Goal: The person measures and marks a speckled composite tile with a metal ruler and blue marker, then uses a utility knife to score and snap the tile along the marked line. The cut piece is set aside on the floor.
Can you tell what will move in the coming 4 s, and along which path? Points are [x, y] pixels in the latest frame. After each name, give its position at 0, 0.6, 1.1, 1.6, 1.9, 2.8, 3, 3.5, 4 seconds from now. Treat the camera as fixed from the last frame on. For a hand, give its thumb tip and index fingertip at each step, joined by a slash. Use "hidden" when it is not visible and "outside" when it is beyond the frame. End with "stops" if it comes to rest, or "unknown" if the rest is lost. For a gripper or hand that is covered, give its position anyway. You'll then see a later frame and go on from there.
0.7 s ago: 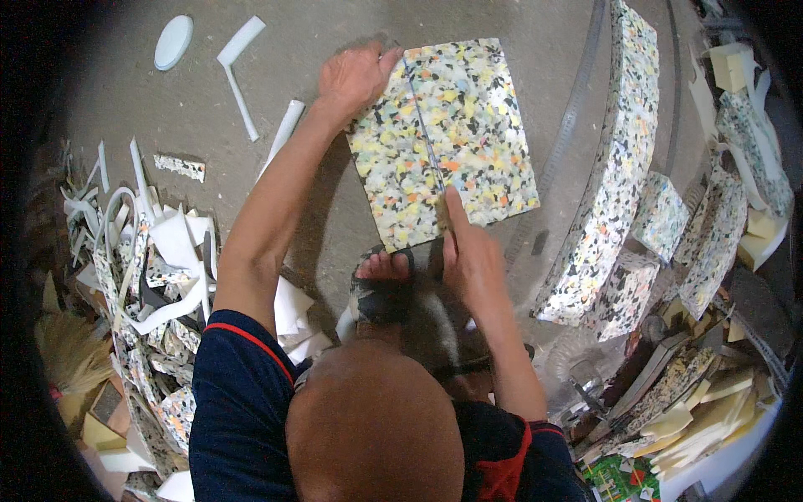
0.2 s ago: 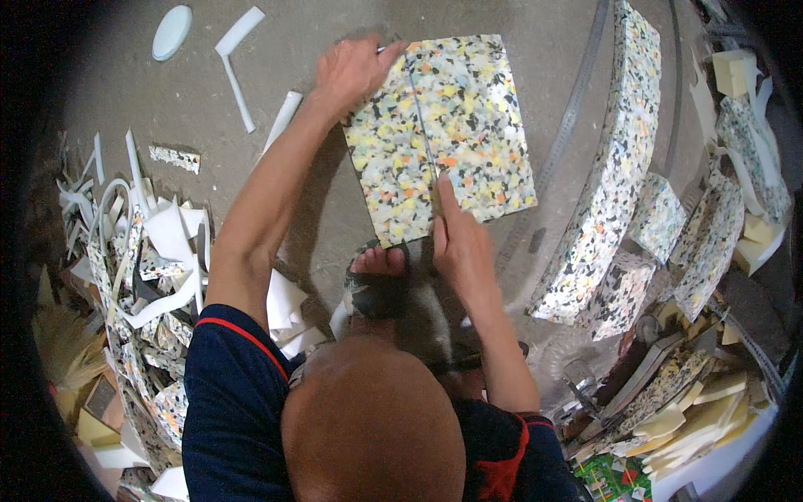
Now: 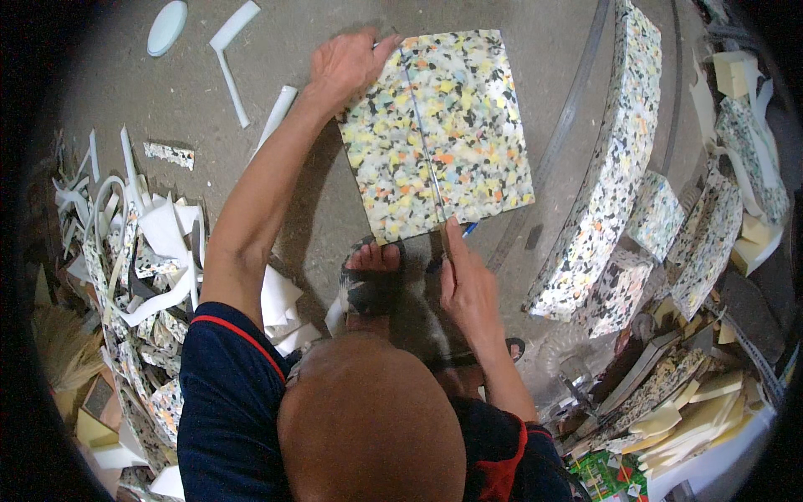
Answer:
speckled foam slab: [448, 131] [452, 129] [449, 131] [448, 131] [447, 128] [442, 131] [439, 134] [431, 136] [418, 136]
long knife with wooden handle: [442, 207] [434, 162] [445, 218] [450, 232] [447, 220] [446, 228] [447, 252] [445, 231] [455, 291]
left hand: [397, 42]/[368, 46] [444, 64]/[403, 44] [438, 60]/[397, 42] [431, 47]/[410, 30] [444, 55]/[420, 33] [444, 52]/[425, 39] [434, 48]/[417, 33] [437, 51]/[432, 32] [426, 48]/[408, 32]
right hand: [448, 264]/[455, 220] [439, 217]/[447, 173] [450, 272]/[459, 230] [451, 280]/[460, 242] [448, 271]/[457, 232] [446, 275]/[453, 238] [449, 296]/[454, 262] [441, 275]/[449, 239] [454, 330]/[458, 304]

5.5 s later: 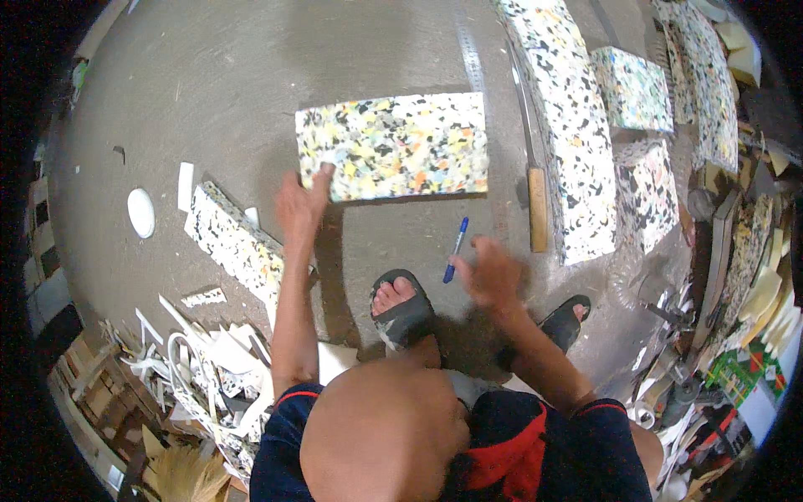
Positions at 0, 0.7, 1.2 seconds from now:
speckled foam slab: [394, 146] [412, 137] [427, 132]
narrow speckled foam strip: [236, 245] [236, 245] [220, 269]
blue marker pen: [455, 250] [501, 213] [520, 187]
left hand: [328, 169]/[300, 183] [344, 202]/[326, 204] [266, 266]/[250, 272]
right hand: [463, 261]/[478, 241] [496, 230]/[507, 214] [518, 205]/[534, 192]

